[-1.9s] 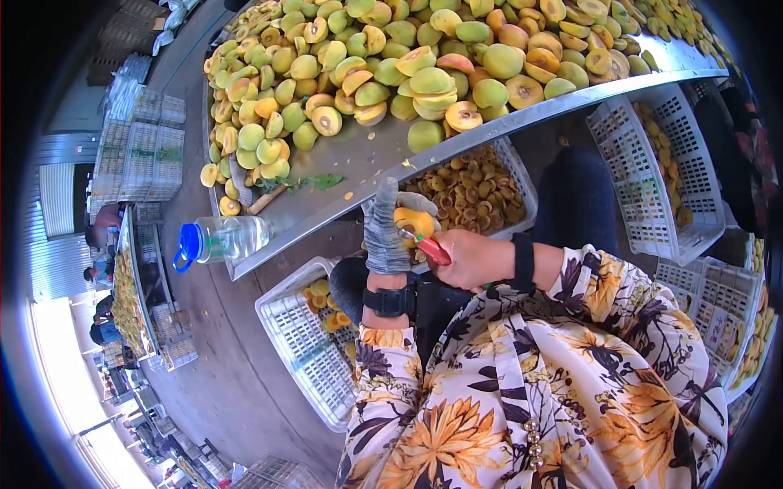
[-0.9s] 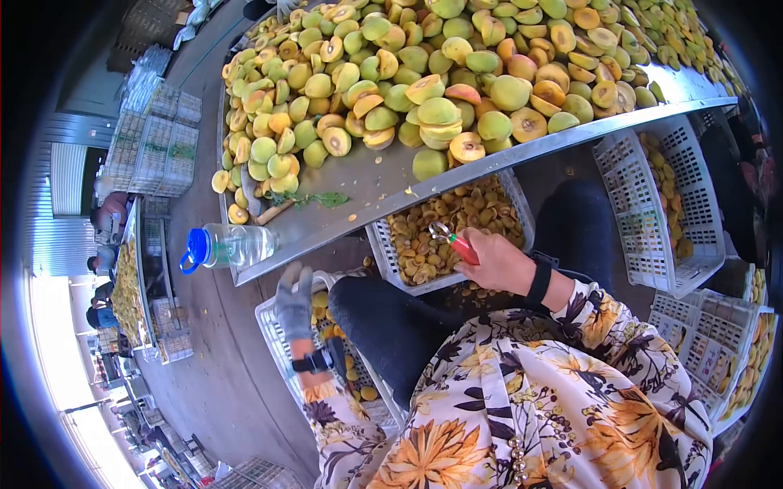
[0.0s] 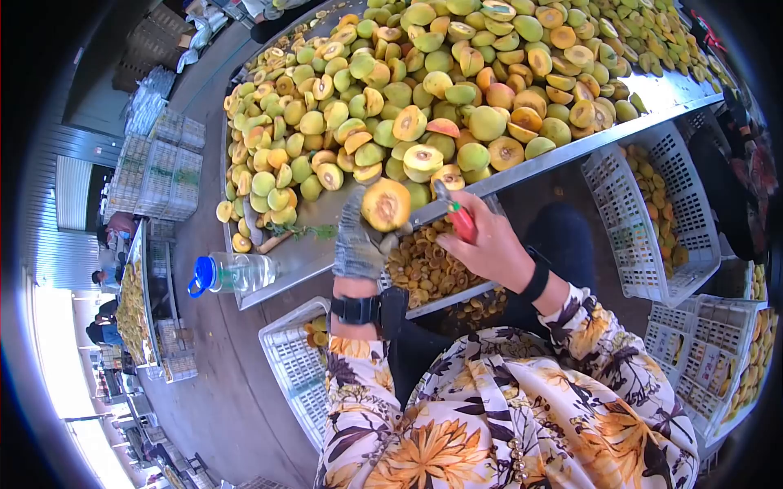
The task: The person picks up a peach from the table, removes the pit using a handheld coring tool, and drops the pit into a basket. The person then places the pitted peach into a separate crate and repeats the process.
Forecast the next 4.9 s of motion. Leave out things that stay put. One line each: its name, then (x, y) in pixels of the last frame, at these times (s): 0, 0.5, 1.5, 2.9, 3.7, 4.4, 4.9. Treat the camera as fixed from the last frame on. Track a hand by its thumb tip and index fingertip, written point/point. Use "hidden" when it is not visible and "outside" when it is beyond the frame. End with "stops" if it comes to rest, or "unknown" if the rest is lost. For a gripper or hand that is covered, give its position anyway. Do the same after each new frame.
red-handled coring tool: (459, 216) (430, 241) (430, 267) (437, 276) (428, 288) (419, 299) (438, 273)
green-skinned yellow peach half: (385, 205) (397, 246) (403, 254) (419, 260) (409, 269) stops
left hand: (350, 189)/(381, 189) (365, 233)/(389, 227) (373, 233)/(398, 229) (388, 245)/(402, 233) (384, 246)/(399, 239) (395, 246)/(410, 243) (375, 244)/(390, 237)
right hand: (445, 241)/(455, 198) (419, 260)/(431, 235) (433, 287)/(434, 272) (435, 291)/(442, 280) (429, 307)/(433, 301) (417, 327)/(411, 324) (431, 287)/(433, 265)

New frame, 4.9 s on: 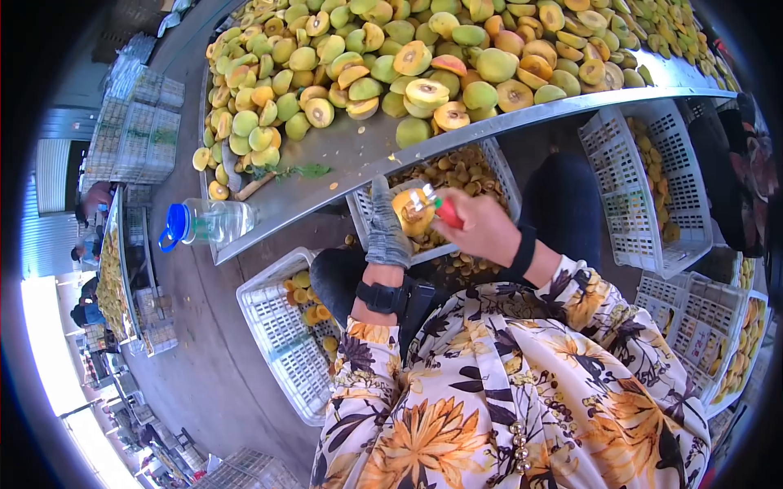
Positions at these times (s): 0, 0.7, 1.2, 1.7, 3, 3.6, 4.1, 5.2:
red-handled coring tool: (444, 210) (443, 218) (386, 274) (405, 313) (409, 289) (429, 288) (523, 308) (590, 198)
left hand: (371, 178)/(386, 173) (253, 278)/(262, 278) (306, 189)/(333, 182) (345, 194)/(345, 200) (381, 239)/(368, 234) (319, 241)/(346, 234) (97, 295)/(111, 254) (522, 348)/(571, 277)
right hand: (436, 226)/(439, 201) (448, 226)/(447, 216) (377, 331)/(371, 270) (387, 342)/(389, 310) (391, 322)/(394, 310) (414, 316)/(415, 306) (495, 330)/(499, 311) (564, 171)/(548, 159)

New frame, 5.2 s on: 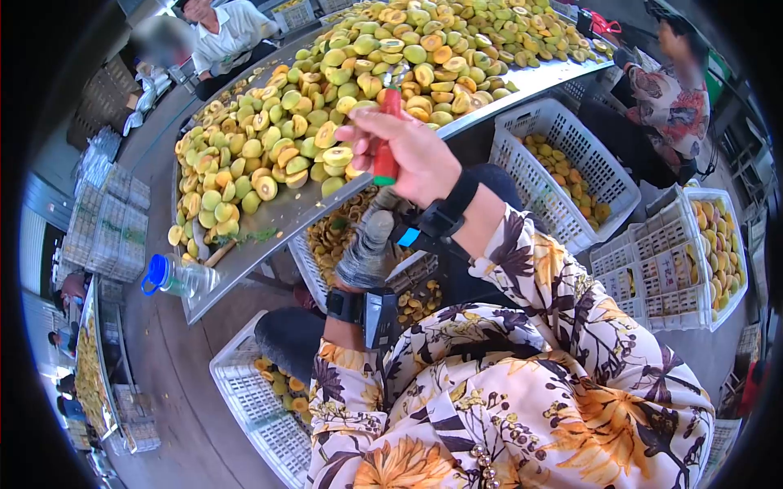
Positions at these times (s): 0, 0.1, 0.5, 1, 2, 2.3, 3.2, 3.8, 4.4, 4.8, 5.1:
red-handled coring tool: (388, 128) (387, 132) (332, 161) (526, 157) (414, 139) (387, 162) (376, 215) (382, 218) (376, 229) (374, 235) (369, 237)
pale yellow peach half: (339, 156) (339, 156) (339, 156) (339, 156) (342, 151) (362, 170) (347, 212) (359, 199) (354, 210) (361, 209) (355, 211)
left hand: (378, 216)/(419, 190) (376, 239)/(412, 197) (449, 245)/(442, 223) (435, 164)/(425, 171) (354, 158)/(343, 146) (374, 187)/(342, 147) (346, 227)/(327, 203) (362, 203)/(340, 184) (348, 192)/(353, 189) (352, 192)/(352, 191) (344, 192)/(353, 194)
right hand: (359, 117)/(357, 120) (363, 109)/(360, 116) (341, 165)/(338, 145) (504, 159)/(506, 147) (402, 152)/(407, 146) (375, 171)/(373, 174) (376, 226)/(382, 209) (387, 231)/(391, 219) (380, 241)/(383, 232) (373, 256)/(378, 250) (373, 259)/(375, 256)

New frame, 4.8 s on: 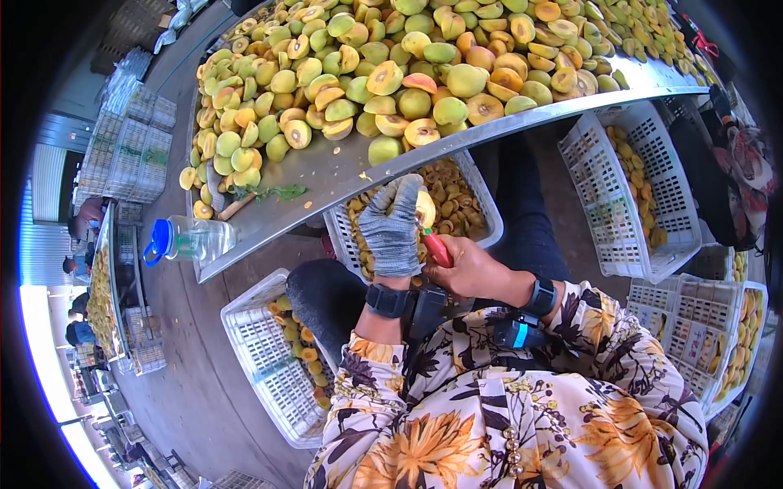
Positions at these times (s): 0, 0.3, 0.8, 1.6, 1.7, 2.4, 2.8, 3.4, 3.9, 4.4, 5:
red-handled coring tool: (433, 246) (427, 248) (419, 241) (430, 231) (428, 228) (442, 183) (433, 175) (432, 200) (433, 223) (416, 233) (434, 218)
green peach half: (384, 150) (384, 150) (384, 150) (384, 150) (384, 150) (362, 167) (401, 196) (403, 207) (411, 200) (399, 213) (402, 201)
left hand: (415, 185)/(414, 180) (405, 188)/(416, 188) (389, 175)/(401, 179) (249, 262)/(239, 252) (298, 214)/(286, 195) (336, 146)/(357, 149) (367, 183)/(390, 166) (372, 194)/(387, 190) (383, 190)/(393, 172) (383, 175)/(404, 183) (336, 182)/(400, 180)
right hand: (427, 275)/(434, 266) (426, 279)/(429, 275) (418, 274)/(414, 267) (436, 247)/(444, 235) (434, 246)/(443, 234) (425, 210)/(432, 172) (412, 198)/(419, 192) (418, 217)/(433, 209) (436, 244)/(441, 231) (422, 253)/(425, 241) (429, 252)/(425, 244)

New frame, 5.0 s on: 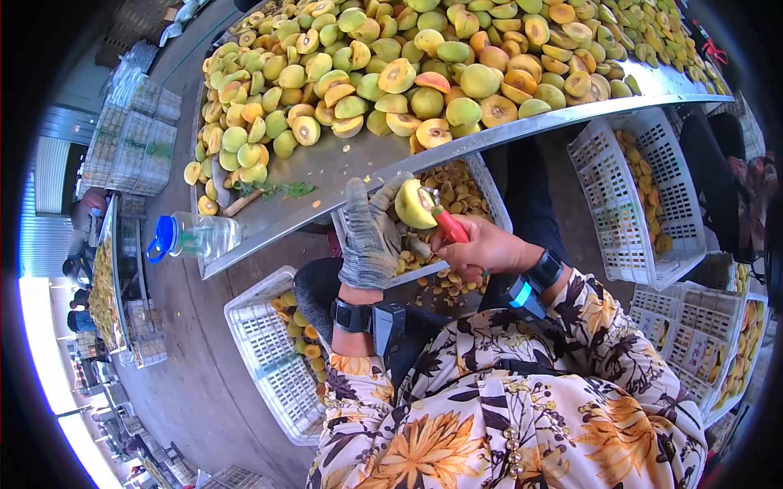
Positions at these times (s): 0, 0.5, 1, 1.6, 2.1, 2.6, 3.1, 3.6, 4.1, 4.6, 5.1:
red-handled coring tool: (447, 222) (436, 222) (440, 228) (432, 250) (429, 251) (423, 250) (425, 254) (419, 265) (415, 270) (415, 269) (419, 250)
green peach half: (415, 204) (396, 213) (417, 205) (419, 225) (418, 223) (410, 223) (415, 230) (408, 244) (404, 243) (401, 240) (397, 216)
left hand: (347, 183)/(413, 182) (365, 189)/(391, 183) (418, 222)/(401, 192) (407, 194)/(426, 196) (400, 195)/(407, 193) (387, 190)/(389, 188) (399, 197)/(410, 201) (397, 211)/(405, 210) (387, 209)/(393, 208) (373, 202)/(407, 214) (359, 188)/(395, 188)
right hand: (441, 257)/(437, 249) (439, 237)/(443, 223) (439, 250)/(447, 234) (440, 267)/(440, 254) (432, 276)/(432, 262) (427, 280)/(425, 277) (427, 285)/(424, 281) (435, 294)/(429, 282) (426, 297)/(421, 294) (425, 297)/(422, 294) (423, 270)/(422, 258)

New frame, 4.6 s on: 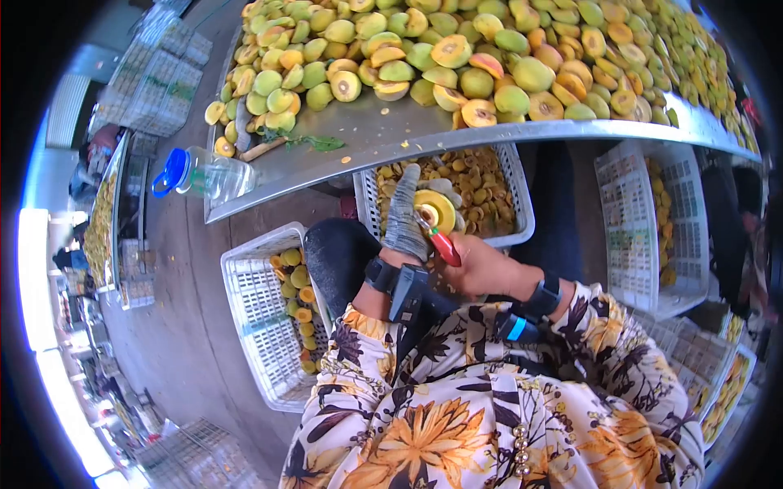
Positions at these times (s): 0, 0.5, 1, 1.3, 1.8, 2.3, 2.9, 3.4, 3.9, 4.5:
red-handled coring tool: (442, 244) (448, 226) (450, 224) (447, 236) (483, 195) (468, 245) (500, 220) (452, 109) (457, 110) (444, 164)
green peach half: (433, 211) (433, 186) (417, 170) (437, 186) (325, 220) hidden hidden hidden hidden hidden
yellow peach half: (345, 86) (345, 86) (345, 86) (345, 86) (345, 86) (345, 86) (344, 70) (396, 100) (410, 130) (416, 127)
left hand: (412, 167)/(443, 187) (398, 150)/(435, 158) (376, 137)/(413, 142) (436, 148)/(441, 154) (285, 199)/(311, 184) (284, 193)/(266, 175) (358, 102)/(352, 69) (391, 74)/(397, 89) (355, 119)/(412, 117) (393, 115)/(398, 101)
right hand: (447, 275)/(444, 272) (449, 247)/(451, 234) (439, 256)/(436, 246) (444, 270)/(432, 256) (473, 223)/(484, 199) (472, 262)/(478, 245) (491, 241)/(500, 202) (436, 131)/(457, 86) (431, 119)/(427, 125) (438, 189)/(449, 175)

